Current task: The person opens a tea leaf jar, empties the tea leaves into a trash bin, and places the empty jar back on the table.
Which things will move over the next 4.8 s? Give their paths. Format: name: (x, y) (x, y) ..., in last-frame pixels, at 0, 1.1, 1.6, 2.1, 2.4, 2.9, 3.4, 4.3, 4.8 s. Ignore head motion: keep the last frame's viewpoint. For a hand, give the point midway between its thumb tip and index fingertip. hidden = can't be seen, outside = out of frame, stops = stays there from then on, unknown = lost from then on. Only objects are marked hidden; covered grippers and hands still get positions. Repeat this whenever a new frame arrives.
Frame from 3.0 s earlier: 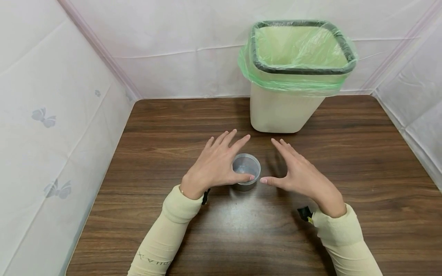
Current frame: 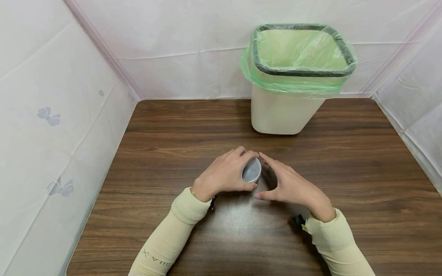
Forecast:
clear plastic jar of tea leaves: (248, 178) (262, 177) (263, 174) (262, 173) (262, 173) (265, 184) (264, 188) (260, 174) (261, 174)
clear round plastic lid: (249, 170) (254, 169) (253, 167) (253, 167) (253, 167) (259, 179) (256, 179) (253, 165) (254, 166)
left hand: (252, 171) (257, 171) (258, 168) (259, 166) (263, 166) (272, 184) (268, 179) (261, 163) (264, 164)
right hand: (252, 174) (248, 177) (246, 177) (246, 175) (246, 176) (251, 186) (250, 189) (245, 174) (246, 176)

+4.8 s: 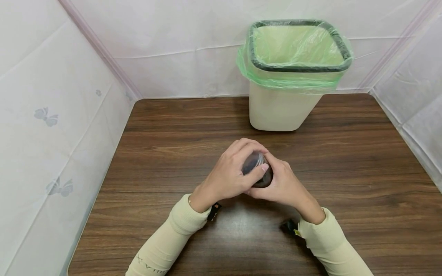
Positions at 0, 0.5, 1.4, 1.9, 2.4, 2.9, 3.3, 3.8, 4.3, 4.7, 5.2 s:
clear plastic jar of tea leaves: (259, 171) (260, 171) (262, 179) (261, 181) (260, 173) (260, 173) (260, 174) (262, 176) (262, 185) (262, 180) (262, 179)
clear round plastic lid: (251, 163) (252, 164) (254, 172) (254, 172) (252, 165) (251, 165) (252, 165) (253, 169) (254, 178) (253, 172) (253, 171)
left hand: (261, 160) (266, 163) (268, 174) (266, 173) (263, 165) (262, 164) (265, 167) (266, 171) (267, 180) (264, 173) (264, 170)
right hand: (244, 173) (247, 175) (249, 185) (248, 185) (244, 176) (244, 175) (245, 174) (246, 180) (248, 187) (245, 181) (246, 181)

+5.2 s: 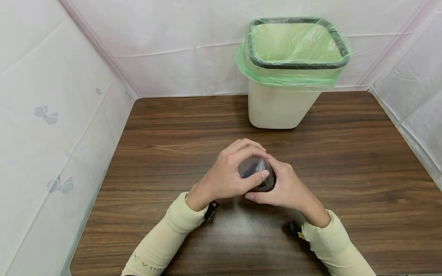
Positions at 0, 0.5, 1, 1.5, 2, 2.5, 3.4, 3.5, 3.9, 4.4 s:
clear round plastic lid: (251, 167) (252, 168) (251, 168) (252, 174) (255, 174) (242, 161) (239, 159) stops
left hand: (262, 167) (263, 167) (264, 168) (267, 178) (269, 176) (255, 159) (251, 156) (251, 156) (251, 157) (248, 156)
right hand: (245, 178) (245, 178) (243, 178) (250, 188) (251, 189) (248, 181) (249, 179) (249, 179) (250, 178) (252, 176)

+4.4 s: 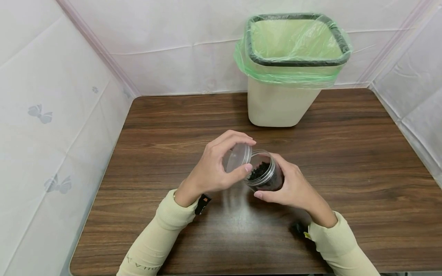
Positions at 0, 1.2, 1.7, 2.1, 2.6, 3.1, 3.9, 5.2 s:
clear plastic jar of tea leaves: (264, 172) (270, 168) (271, 167) (271, 167) (272, 166) (274, 165) (278, 164) (281, 162)
right hand: (252, 175) (260, 169) (262, 168) (264, 168) (266, 167) (268, 166) (272, 164) (275, 164)

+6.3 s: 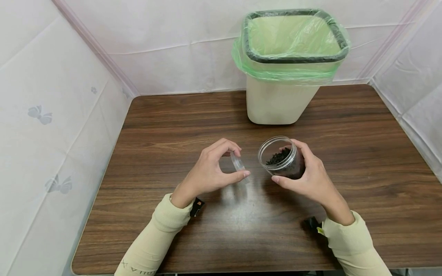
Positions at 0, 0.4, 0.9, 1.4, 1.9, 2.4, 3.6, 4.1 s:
clear round plastic lid: (238, 166) (238, 167) (238, 168) (238, 169) (238, 171) (237, 172) (235, 176) (235, 176)
left hand: (238, 166) (237, 167) (236, 169) (235, 171) (234, 173) (234, 175) (231, 179) (231, 180)

